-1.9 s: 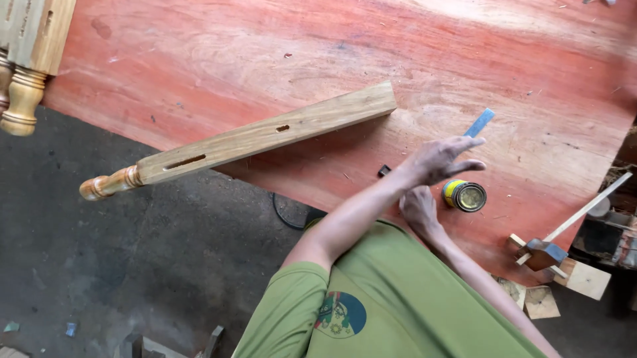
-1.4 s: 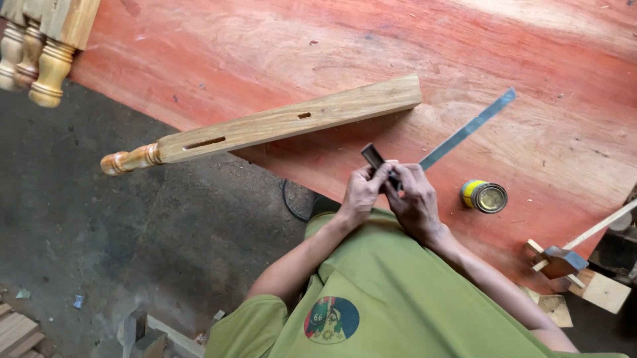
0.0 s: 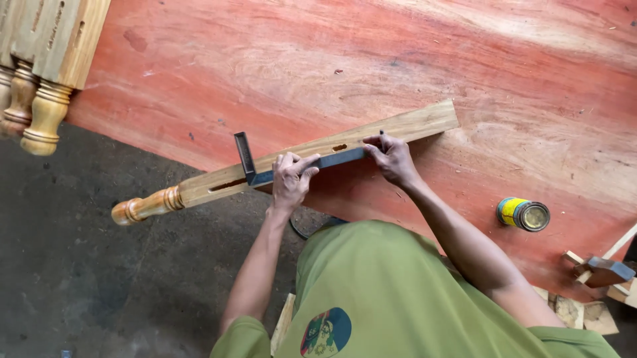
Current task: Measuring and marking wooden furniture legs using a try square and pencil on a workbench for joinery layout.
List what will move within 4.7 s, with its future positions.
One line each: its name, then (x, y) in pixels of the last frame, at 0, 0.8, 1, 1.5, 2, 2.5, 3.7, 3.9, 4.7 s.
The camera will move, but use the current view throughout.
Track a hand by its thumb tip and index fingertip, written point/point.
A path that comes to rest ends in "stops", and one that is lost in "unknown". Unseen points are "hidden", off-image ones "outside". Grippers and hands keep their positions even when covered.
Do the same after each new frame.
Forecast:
metal try square with black handle: (303, 166) (301, 165) (303, 164) (302, 163) (301, 163) (301, 163) (302, 162) (303, 161) (349, 112)
slim marking pen: (382, 137) (373, 143) (375, 144) (406, 156) (390, 164) (385, 171) (384, 171) (389, 170) (382, 155)
left hand: (317, 168)/(318, 156) (314, 167)/(313, 155) (314, 166)/(313, 154) (315, 165)/(314, 155) (315, 165)/(313, 155) (315, 165)/(312, 155) (315, 165)/(312, 155) (314, 165)/(312, 155) (369, 165)/(362, 131)
right hand: (363, 145)/(362, 140) (362, 148)/(362, 142) (363, 150)/(364, 143) (418, 133)/(395, 145) (374, 153)/(376, 149) (371, 159)/(375, 161) (371, 158)/(374, 162) (374, 156)/(377, 159) (358, 161)/(358, 164)

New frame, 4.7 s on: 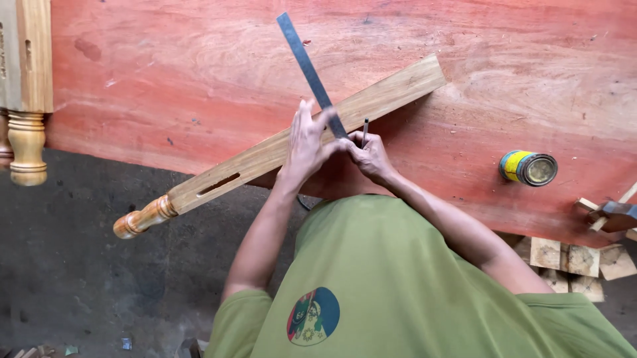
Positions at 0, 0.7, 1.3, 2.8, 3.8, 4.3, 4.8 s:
wooden furniture leg with turned end: (287, 145) (287, 145) (287, 145) (287, 145) (287, 145) (287, 145) (304, 156)
metal try square with black handle: (320, 92) (323, 94) (323, 94) (323, 91) (324, 94) (327, 94) (607, 155)
slim marking pen: (365, 130) (369, 131) (367, 133) (368, 147) (367, 148) (358, 131) hidden
left hand: (350, 146)/(337, 111) (326, 157)/(340, 127) (327, 156)/(340, 127) (327, 156)/(339, 128) (327, 156)/(339, 129) (336, 164)/(334, 119) (320, 166)/(306, 127)
right hand: (340, 142)/(341, 145) (340, 138)/(341, 143) (342, 137)/(341, 143) (360, 141)/(355, 135) (353, 139)/(349, 135) (343, 136)/(347, 147) (544, 196)/(579, 187)

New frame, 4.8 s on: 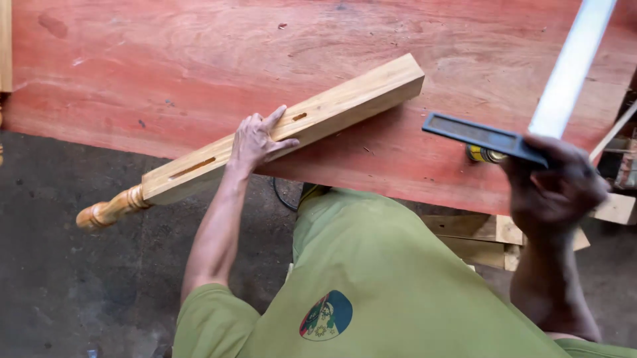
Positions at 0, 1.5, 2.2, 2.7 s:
wooden furniture leg with turned end: (281, 131) (295, 120) stops
metal try square with black handle: (555, 104) (303, 87) (310, 80) (314, 83)
slim marking pen: hidden (333, 114) (356, 94) (330, 77)
left hand: (297, 144)/(283, 106) (273, 67)/(278, 64) (294, 72)/(291, 58) (296, 76)/(294, 60)
right hand: (504, 150)/(533, 137) (316, 114)/(319, 117) (354, 89)/(348, 93) (326, 80)/(325, 70)

